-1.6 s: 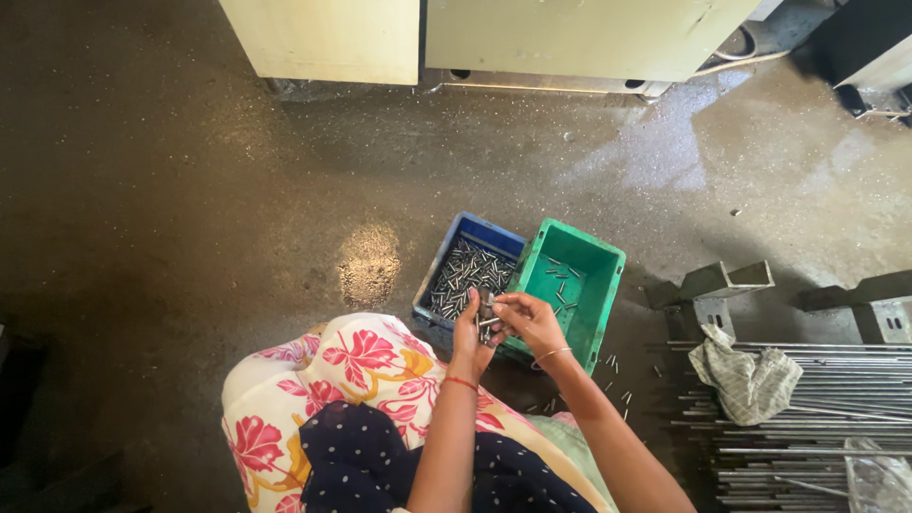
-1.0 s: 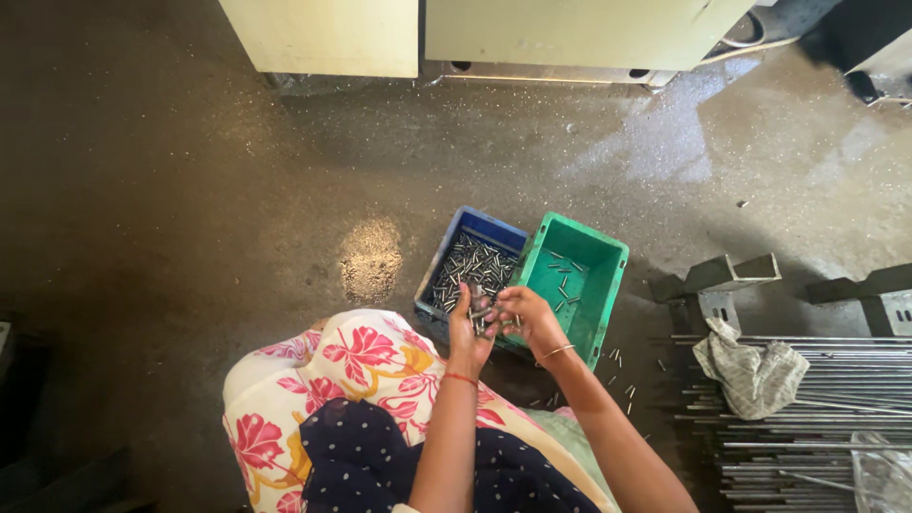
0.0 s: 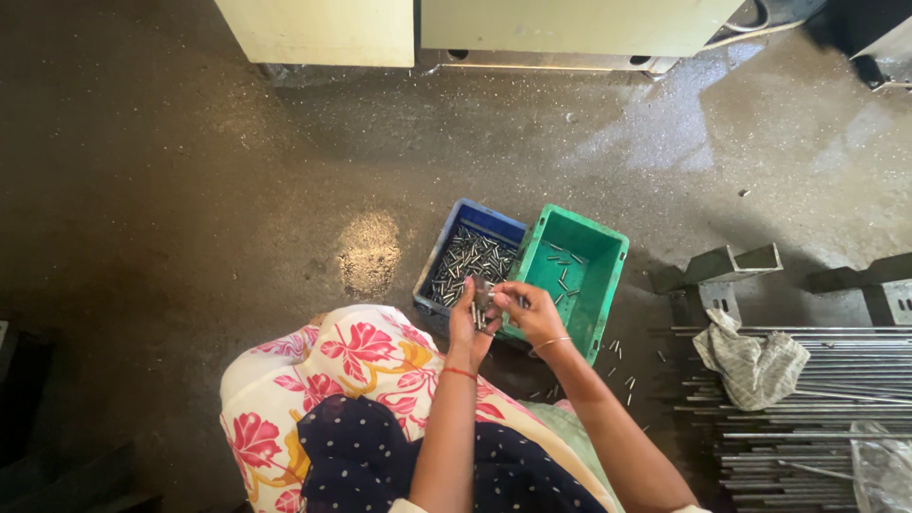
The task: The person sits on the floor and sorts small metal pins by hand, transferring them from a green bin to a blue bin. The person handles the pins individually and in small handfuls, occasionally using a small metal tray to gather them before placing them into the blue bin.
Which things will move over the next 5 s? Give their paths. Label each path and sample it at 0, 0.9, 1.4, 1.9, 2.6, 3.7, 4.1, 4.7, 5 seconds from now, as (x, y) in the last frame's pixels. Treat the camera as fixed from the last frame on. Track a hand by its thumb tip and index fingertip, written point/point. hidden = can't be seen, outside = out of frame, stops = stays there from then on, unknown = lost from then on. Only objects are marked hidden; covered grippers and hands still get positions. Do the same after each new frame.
handful of small metal pins: (480, 313) (470, 306) (475, 309) (475, 309) (463, 303) (478, 309) (467, 303) (470, 307) (477, 312)
left hand: (464, 276)/(482, 285) (445, 274)/(475, 277) (455, 270)/(479, 270) (453, 276)/(481, 279) (429, 280)/(454, 284) (458, 273)/(485, 278) (434, 275)/(459, 284) (448, 278)/(477, 282) (458, 274)/(486, 282)

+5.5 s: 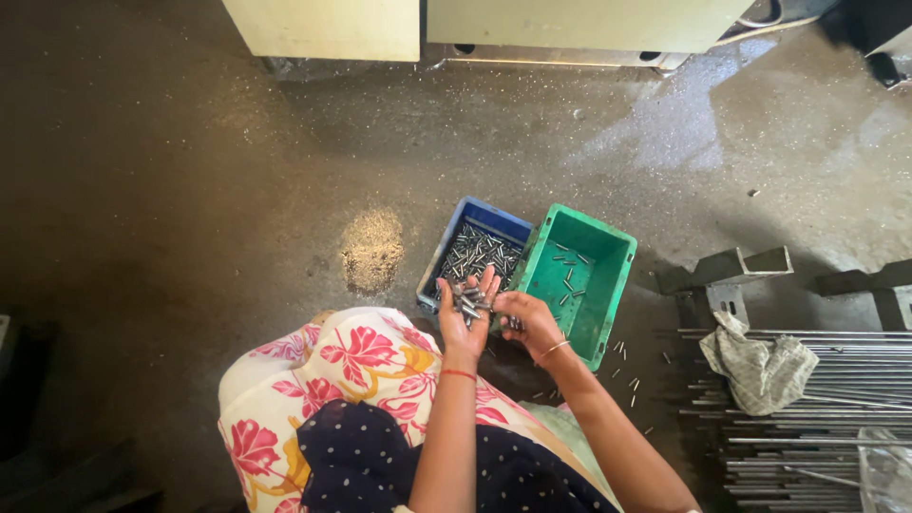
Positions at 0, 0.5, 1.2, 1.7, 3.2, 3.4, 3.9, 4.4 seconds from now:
left hand: (432, 275)/(457, 275) (450, 277)/(482, 280) (436, 278)/(456, 276) (438, 277)/(458, 285) (453, 272)/(488, 268) (455, 274)/(488, 270) (430, 270)/(458, 265) (446, 270)/(484, 259)
right hand: (499, 298)/(494, 297) (483, 306)/(485, 298) (491, 279)/(485, 288) (486, 296)/(490, 283) (476, 294)/(472, 283) (475, 291)/(473, 282) (483, 300)/(472, 299) (476, 313)/(491, 299)

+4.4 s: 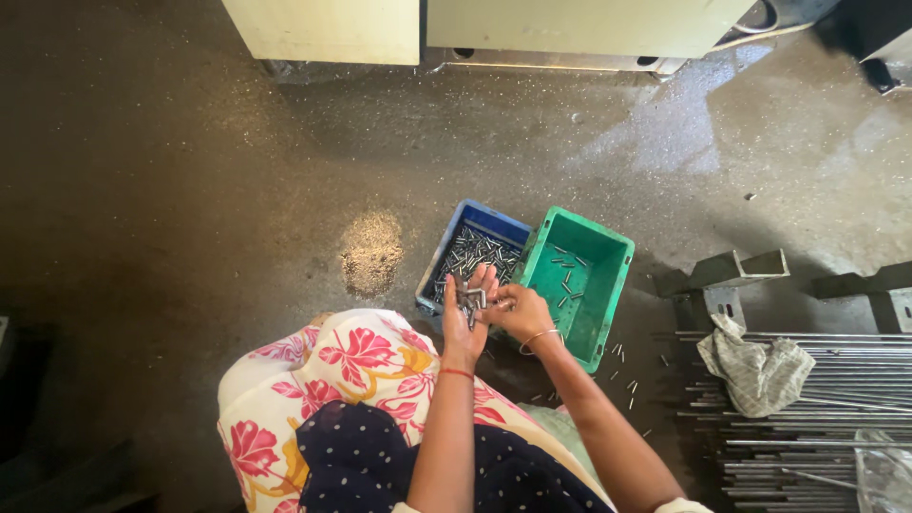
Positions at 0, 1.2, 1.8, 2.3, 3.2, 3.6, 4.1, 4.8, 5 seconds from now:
right hand: (475, 316)/(490, 302) (492, 296)/(482, 295) (480, 298)/(482, 289) (479, 291)/(480, 285) (478, 295)/(481, 289) (480, 297)/(476, 285) (500, 295)/(492, 299) (478, 315)/(481, 304) (483, 300)/(479, 297)

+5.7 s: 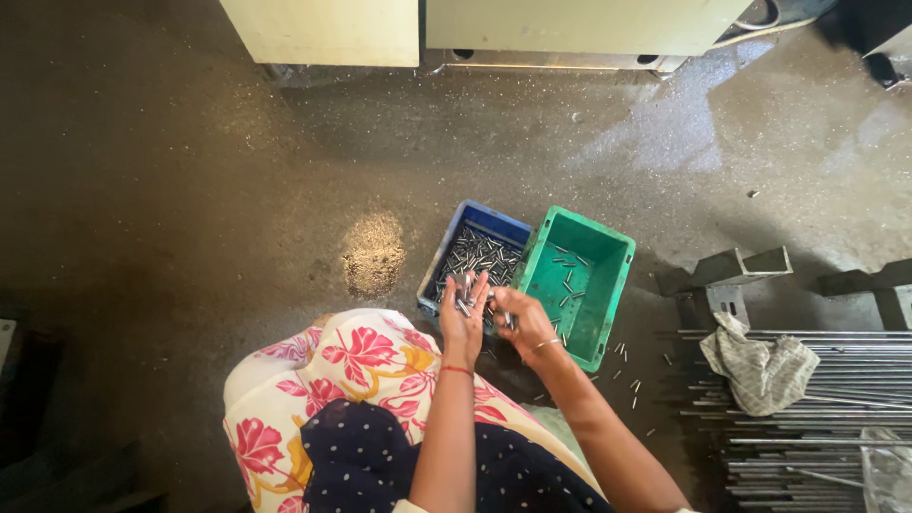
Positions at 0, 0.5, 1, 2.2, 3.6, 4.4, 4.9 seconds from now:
handful of small metal pins: (465, 302) (468, 303) (469, 305) (468, 307) (473, 301) (481, 298) (488, 289)
left hand: (445, 278)/(461, 270) (446, 275)/(481, 268) (450, 266)/(480, 266) (449, 276)/(480, 268) (448, 270)/(483, 259) (459, 271)/(484, 266) (456, 273)/(488, 272)
right hand: (495, 289)/(486, 287) (479, 299)/(485, 289) (483, 304)/(475, 293) (489, 288)/(475, 292) (481, 297)/(490, 287) (487, 286)/(483, 281) (479, 291)/(480, 283)

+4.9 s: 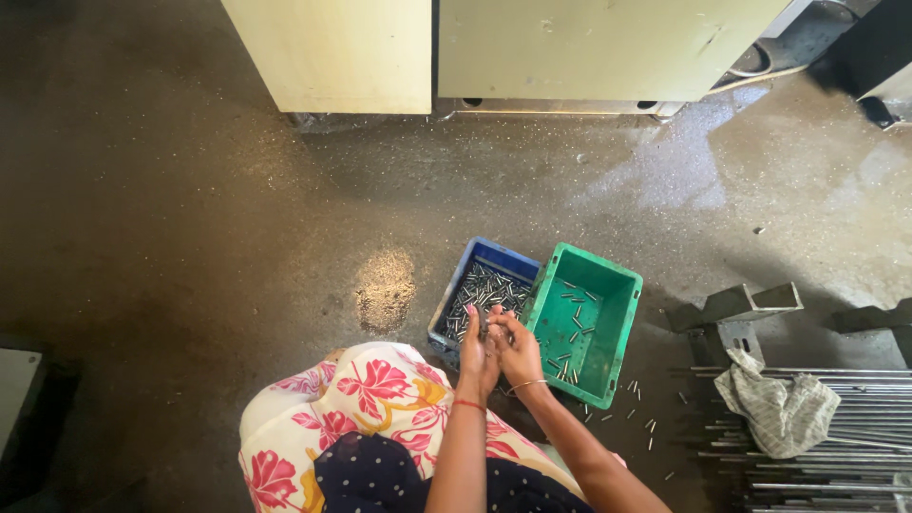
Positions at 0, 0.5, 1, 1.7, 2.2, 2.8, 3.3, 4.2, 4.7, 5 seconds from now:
small flat metal plate: (486, 322) (489, 320) (475, 321) (472, 312) (477, 305) (473, 314) (464, 284) (485, 294) (495, 297) (483, 295)
handful of small metal pins: (498, 325) (505, 316) (513, 306) hidden hidden hidden hidden hidden hidden hidden
left hand: (467, 308)/(498, 307) (469, 303)/(494, 304) (446, 302)/(465, 304) (464, 303)/(471, 297) (472, 310)/(478, 300) (465, 309)/(471, 302) (466, 292)/(470, 283) (492, 298)/(491, 297) (507, 300)/(501, 299) (499, 297)/(491, 298)
right hand: (489, 326)/(489, 318) (500, 324)/(494, 327) (516, 280)/(509, 278) (522, 359)/(538, 336) (524, 382)/(532, 364) (520, 385)/(525, 364) (534, 357)/(530, 357) (554, 367)/(563, 332) (548, 319)/(557, 313) (539, 394)/(529, 371)

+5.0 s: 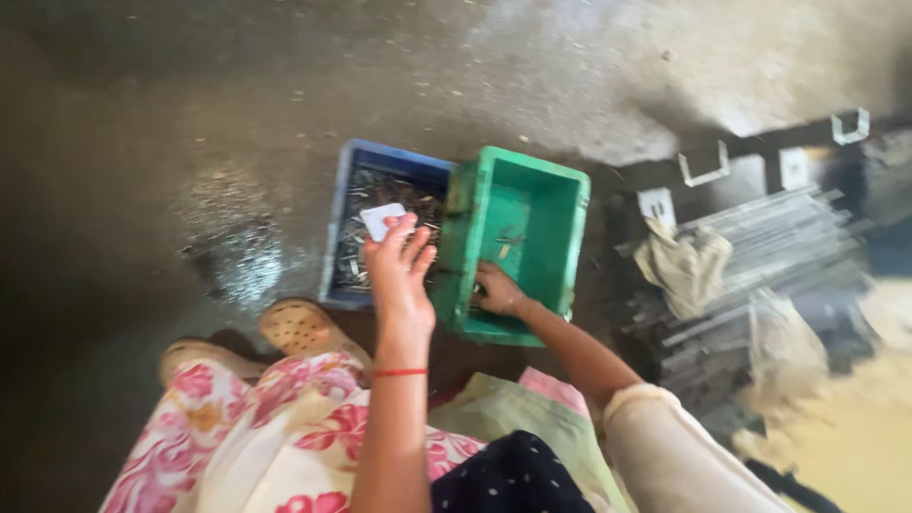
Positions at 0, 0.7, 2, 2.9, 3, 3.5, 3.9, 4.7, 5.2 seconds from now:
small flat metal plate: (383, 221) (427, 235) (439, 230) (432, 221) (435, 224) (453, 233) (473, 242) (506, 254) (494, 254)
handful of small metal pins: hidden (477, 290) (477, 298) (482, 304) (485, 302) (495, 299) (500, 314) (501, 293) (485, 286)
left hand: (407, 223)/(394, 221) (443, 239)/(435, 236) (454, 235)/(446, 232) (449, 226)/(441, 223) (450, 225)/(444, 224) (425, 225)/(455, 235) (449, 224)/(473, 233) (470, 241)/(503, 263) (459, 236)/(486, 257)
right hand: (463, 298)/(448, 274) (463, 292)/(465, 256) (468, 310)/(468, 306) (472, 313)/(469, 303) (472, 310)/(474, 302) (483, 312)/(488, 312) (477, 321)/(486, 327) (527, 308)/(492, 314) (511, 272)/(520, 251)

